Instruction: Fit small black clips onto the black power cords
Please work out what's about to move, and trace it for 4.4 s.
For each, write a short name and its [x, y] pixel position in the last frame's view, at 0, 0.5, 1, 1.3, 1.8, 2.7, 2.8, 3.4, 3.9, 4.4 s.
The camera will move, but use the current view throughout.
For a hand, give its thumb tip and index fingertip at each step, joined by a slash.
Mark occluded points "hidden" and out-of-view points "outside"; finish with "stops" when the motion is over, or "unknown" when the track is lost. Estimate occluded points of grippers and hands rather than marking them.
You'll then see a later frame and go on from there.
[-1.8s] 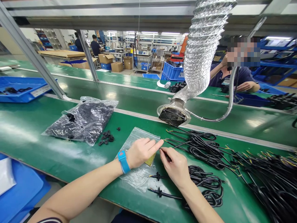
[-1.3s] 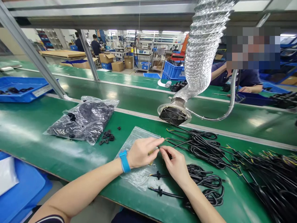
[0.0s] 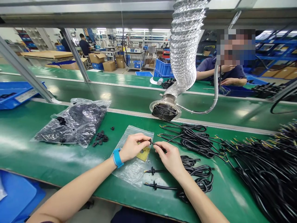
coiled black power cord: [186, 162] [185, 160] [187, 158] [184, 167] [185, 179] [185, 176] [186, 175] [189, 163] stops
coiled black power cord: hidden hidden hidden hidden hidden [200, 149] [202, 151] [189, 150] [185, 151] [185, 151]
small black clip: [150, 142] [152, 146] [153, 150] [154, 162] hidden hidden hidden [154, 171] stops
left hand: [150, 142]/[152, 141] [152, 147]/[155, 145] [152, 151]/[156, 150] [152, 161]/[159, 162] [160, 178]/[158, 174] [159, 178]/[157, 175] [159, 178]/[156, 174] [125, 124]/[123, 128] [114, 124]/[115, 125] [146, 138]/[149, 135]
right hand: [155, 144]/[152, 147] [154, 146]/[154, 155] [156, 152]/[156, 159] [171, 169]/[175, 163] [175, 159]/[180, 164] [171, 145]/[172, 146] [172, 144]/[168, 145] [158, 144]/[156, 147] [151, 151]/[150, 156] [155, 143]/[154, 148]

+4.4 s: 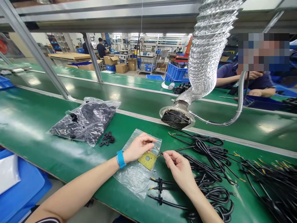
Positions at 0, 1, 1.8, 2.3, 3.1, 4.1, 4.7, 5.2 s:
coiled black power cord: [199, 167] [202, 169] [201, 168] [198, 165] [200, 166] [198, 167] [207, 171] [195, 170]
small black clip: [152, 143] [156, 150] [158, 151] [159, 154] [161, 158] [162, 156] [162, 156] hidden
left hand: [154, 144]/[157, 142] [154, 150]/[164, 144] [158, 152]/[167, 148] [158, 154]/[164, 146] [158, 157]/[167, 148] [161, 157]/[166, 144] [161, 156]/[164, 152] [160, 170]/[172, 166]
right hand: [164, 152]/[162, 157] [165, 152]/[163, 158] [164, 153]/[161, 157] [165, 154]/[162, 162] [165, 156]/[161, 165] [165, 155]/[161, 163] [172, 159]/[172, 154] [199, 150]/[195, 144]

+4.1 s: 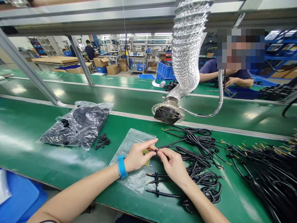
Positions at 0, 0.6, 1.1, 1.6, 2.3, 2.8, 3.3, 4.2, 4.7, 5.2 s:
coiled black power cord with clip: [197, 199] [197, 199] [197, 199] [208, 202] [210, 202] hidden hidden hidden hidden hidden
coiled black power cord with clip: [202, 180] [202, 180] [202, 180] [206, 183] [203, 192] outside hidden hidden hidden hidden
coiled black power cord: [194, 170] [194, 170] [194, 170] [202, 177] [216, 194] hidden hidden hidden hidden hidden
coiled black power cord: [188, 156] [196, 159] [186, 160] [199, 164] [209, 185] hidden hidden hidden hidden hidden
coiled black power cord: hidden hidden [201, 142] [228, 139] [213, 137] [203, 138] [195, 139] [194, 164] [192, 168] [195, 169]
left hand: [155, 152]/[159, 139] [155, 151]/[158, 147] [155, 164]/[166, 159] [199, 207]/[193, 155] [188, 198]/[211, 176] unknown
right hand: [158, 150]/[156, 158] [165, 153]/[165, 148] [190, 141]/[186, 136] [226, 134]/[217, 133] [214, 133]/[207, 131] unknown

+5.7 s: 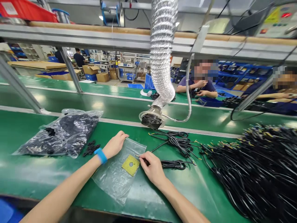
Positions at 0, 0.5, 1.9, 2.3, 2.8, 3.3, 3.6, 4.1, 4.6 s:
coiled black power cord: [171, 165] [166, 163] [172, 162] [171, 162] [170, 163] [173, 164] [171, 164] [170, 165] [165, 172]
coiled black power cord: hidden hidden hidden hidden hidden hidden hidden [175, 139] [165, 145]
small black clip: hidden hidden [142, 143] [140, 145] [143, 152] [145, 153] [144, 152] hidden hidden
left hand: [124, 137]/[130, 137] [123, 134]/[126, 133] [142, 144]/[144, 140] [142, 145]/[144, 142] [142, 152]/[148, 142] [143, 154]/[148, 141] [143, 153]/[147, 140] [145, 183]/[149, 179] [154, 194]/[156, 183]
right hand: [142, 157]/[140, 159] [140, 157]/[139, 159] [149, 149]/[147, 151] [147, 151]/[144, 151] [146, 151]/[145, 160] [147, 152]/[146, 161] [145, 151]/[147, 161] [161, 136]/[163, 137] [151, 140]/[151, 141]

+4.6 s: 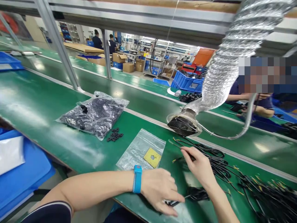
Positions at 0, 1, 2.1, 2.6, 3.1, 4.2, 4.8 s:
coiled black power cord: [196, 195] [208, 195] stops
coiled black power cord: [200, 161] [201, 176] [200, 176] [200, 176] [200, 176] [200, 177] [185, 166]
small black clip: hidden hidden [157, 149] [157, 150] [158, 151] hidden [166, 159]
left hand: [178, 214]/[179, 200] [130, 128]/[129, 128] [162, 155]/[166, 149] [162, 155]/[165, 150] [159, 152]/[166, 149] [161, 161]/[169, 155] [166, 161]/[167, 157]
right hand: [182, 150]/[179, 150] [168, 163]/[164, 163] [170, 160]/[167, 163] [170, 160]/[166, 163] [168, 161]/[164, 164] [166, 164]/[163, 163] [167, 166]/[164, 162]

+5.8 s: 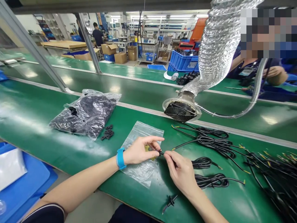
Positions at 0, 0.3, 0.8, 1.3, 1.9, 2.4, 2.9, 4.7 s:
coiled black power cord: [211, 181] [211, 181] [211, 181] [211, 181] [211, 181] [211, 181] [198, 180] outside
coiled black power cord: [200, 163] [199, 162] [200, 162] [199, 160] [199, 158] [196, 156] [188, 163] outside
left hand: [159, 154]/[165, 140] [160, 155]/[169, 145] [159, 151]/[163, 137] [160, 153]/[168, 140] [161, 152]/[164, 139] [161, 152]/[169, 142] [167, 174]/[176, 177] [168, 187]/[173, 186]
right hand: [166, 154]/[162, 158] [164, 155]/[163, 163] [167, 151]/[163, 153] [165, 152]/[163, 160] [166, 152]/[160, 154] [166, 152]/[161, 153] [182, 181]/[184, 155] outside

